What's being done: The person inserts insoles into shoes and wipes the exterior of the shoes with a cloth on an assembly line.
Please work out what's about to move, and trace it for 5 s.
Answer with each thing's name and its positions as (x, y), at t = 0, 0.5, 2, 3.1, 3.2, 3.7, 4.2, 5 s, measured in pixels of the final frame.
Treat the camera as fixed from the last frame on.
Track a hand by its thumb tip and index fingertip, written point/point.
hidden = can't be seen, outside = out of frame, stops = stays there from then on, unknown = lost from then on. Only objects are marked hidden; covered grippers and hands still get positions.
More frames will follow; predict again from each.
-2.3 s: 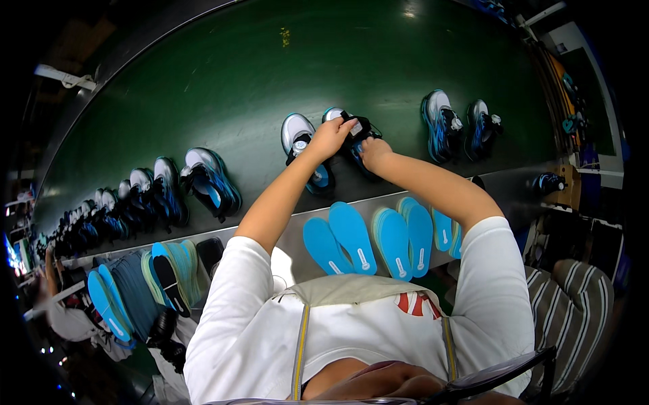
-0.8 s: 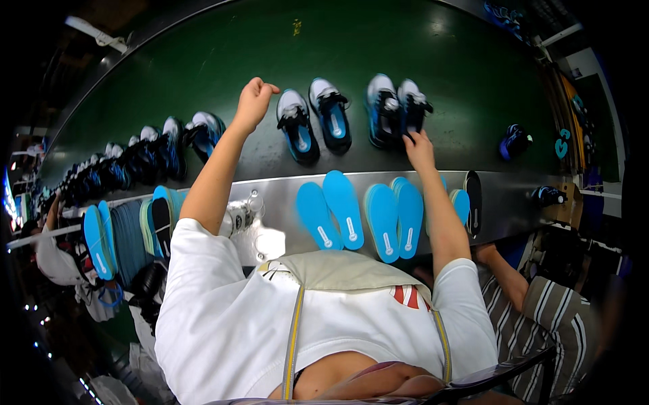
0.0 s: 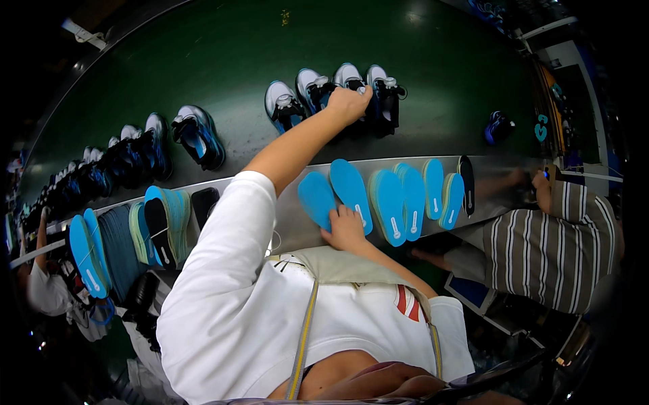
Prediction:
white, black and blue sneaker: (352, 93) (364, 102) (356, 108) (350, 111) stops
blue insole: (319, 201) (393, 109) (348, 119) (354, 121) (354, 122) (360, 126) stops
blue insole: (351, 194) (351, 194) (351, 194) (351, 194) (351, 194) (371, 190) (374, 189) (411, 124)
left hand: (364, 114)/(366, 91) (370, 77)/(358, 81) (353, 89)/(341, 96) (350, 107)/(344, 94) (349, 106)/(343, 95) (341, 100)/(340, 97) (351, 72)/(348, 79) (390, 82)/(373, 84)
right hand: (324, 231)/(333, 217) (398, 131)/(402, 126) (349, 129)/(350, 128) (349, 147)/(358, 148) (347, 149)/(356, 149) (371, 221)/(382, 202) (376, 222)/(388, 203) (412, 123)/(411, 129)

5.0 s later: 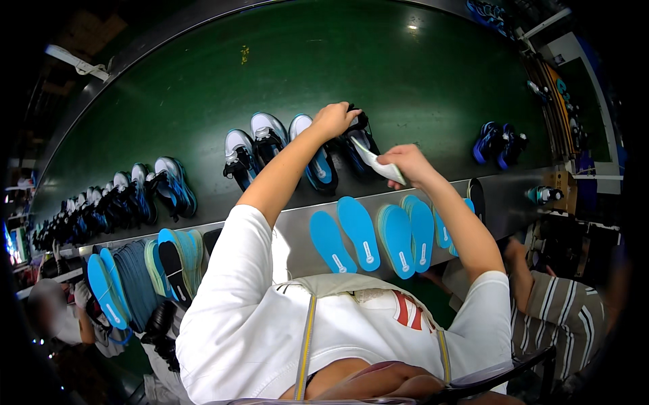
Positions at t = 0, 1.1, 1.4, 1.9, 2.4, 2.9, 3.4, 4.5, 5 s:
black sneaker with purple sole: (488, 143) (488, 143) (488, 143) (488, 143) (488, 143) (497, 145) (427, 142) (408, 147) (409, 147)
blue insole: (378, 162) (363, 150) (362, 151) (361, 152) (367, 152) (366, 155) (370, 155) stops
small blue insole: (439, 211) (439, 211) (439, 211) (439, 211) (439, 211) (439, 211) (439, 211) (452, 205) (459, 200)
left hand: (360, 111)/(343, 115) (363, 121)/(348, 127) (361, 122)/(348, 128) (358, 125)/(346, 129) (355, 123)/(348, 114) (348, 135)/(339, 128) (340, 121)/(337, 121) (397, 117)/(385, 125) (398, 131)/(394, 119)
right hand: (383, 159)/(384, 164) (366, 159)/(367, 157) (367, 156)/(367, 153) (365, 161)/(366, 159) (359, 182)/(371, 181) (468, 150)/(482, 146) (424, 168)/(426, 162) (455, 224)/(465, 220) (460, 218)/(470, 205)

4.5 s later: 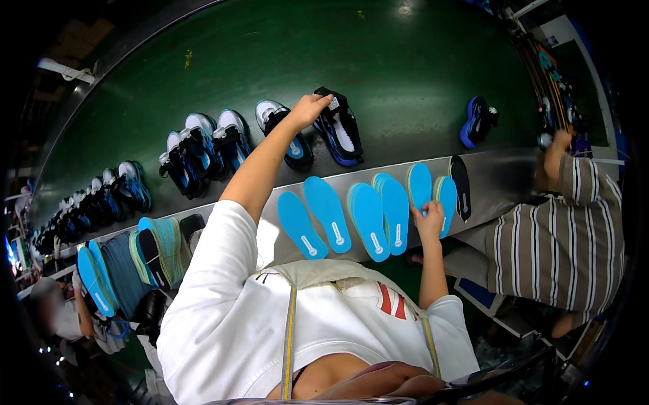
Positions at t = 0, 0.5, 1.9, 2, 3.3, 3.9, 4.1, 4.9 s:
black sneaker with purple sole: (339, 127) (339, 128) (334, 137) (333, 134) (327, 130) (328, 128) (329, 126) (314, 115)
black sneaker with purple sole: (478, 122) (478, 122) (478, 122) (478, 122) (478, 122) (478, 122) (478, 122) (392, 114)
blue insole: (369, 221) (369, 221) (357, 140) (345, 135) hidden (325, 140) (325, 137) hidden
small blue insole: (421, 188) (428, 182) (443, 180) stops
left hand: (331, 96)/(324, 106) (336, 111)/(330, 98) (346, 113)/(323, 111) (342, 111)/(331, 99) (325, 109)/(313, 116) (325, 122)/(315, 106) (320, 110)/(313, 102) (373, 123)/(359, 99)
right hand: (416, 210)/(428, 205) (423, 203)/(435, 189) (367, 160)/(370, 158) (354, 149)/(357, 148) (330, 146)/(330, 141) (326, 165)/(337, 162) (336, 154)/(336, 141) (390, 146)/(393, 136)

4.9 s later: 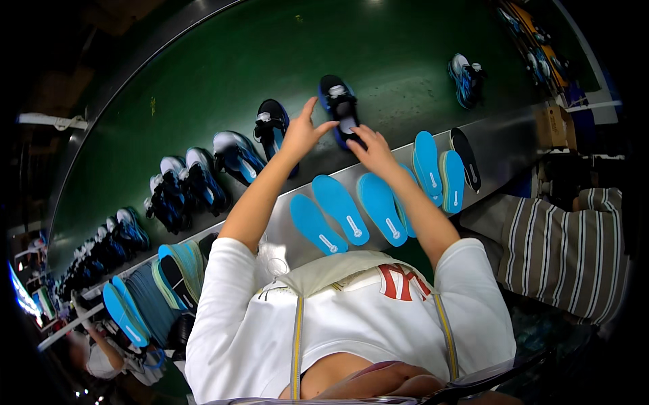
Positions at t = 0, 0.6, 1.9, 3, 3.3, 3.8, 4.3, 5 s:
black sneaker with purple sole: (342, 111) (331, 118) stops
white, black and blue sneaker: (465, 81) (465, 81) (465, 81) (465, 81) (461, 82) (386, 97) (374, 102) (374, 108)
blue insole: (408, 208) (414, 182) (336, 124) (342, 124) (341, 126) (343, 127) (350, 129) (350, 129)
blue insole: (317, 225) (317, 225) (317, 225) (317, 225) (317, 225) (317, 225) (340, 201) (405, 125)
left hand: (331, 123)/(313, 101) (332, 95)/(322, 89) (331, 97)/(324, 102) (325, 117)/(319, 103) (321, 114)/(314, 106) (323, 116)/(320, 113) (316, 78)/(314, 84) (383, 75)/(375, 75)
right hand: (357, 142)/(359, 130) (420, 206)/(427, 194) (346, 132)/(348, 130) (359, 134)/(355, 128) (464, 101)/(471, 95) (385, 132)/(389, 123) (348, 234)/(354, 214) (416, 146)/(419, 138)

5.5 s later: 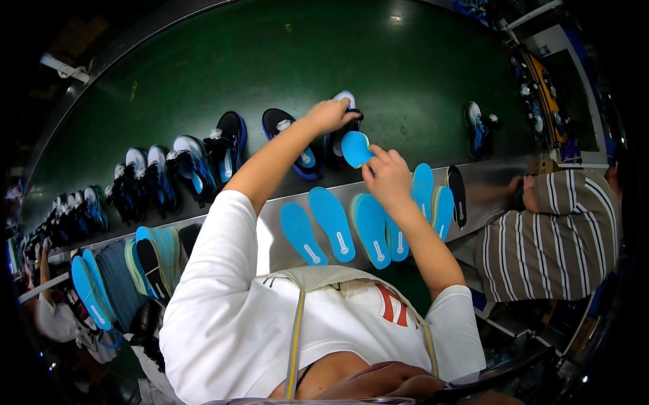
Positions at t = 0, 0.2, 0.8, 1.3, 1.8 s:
blue insole: (357, 149) (368, 144) (349, 136) stops
left hand: (357, 121)/(347, 107) (362, 108)/(345, 109) (358, 109)/(343, 111) (358, 114)/(340, 122) (354, 111)/(335, 117)
right hand: (371, 165)/(375, 165) (376, 157)/(378, 155) (347, 137)/(355, 134) (351, 143)/(353, 143) (354, 153)/(355, 149)

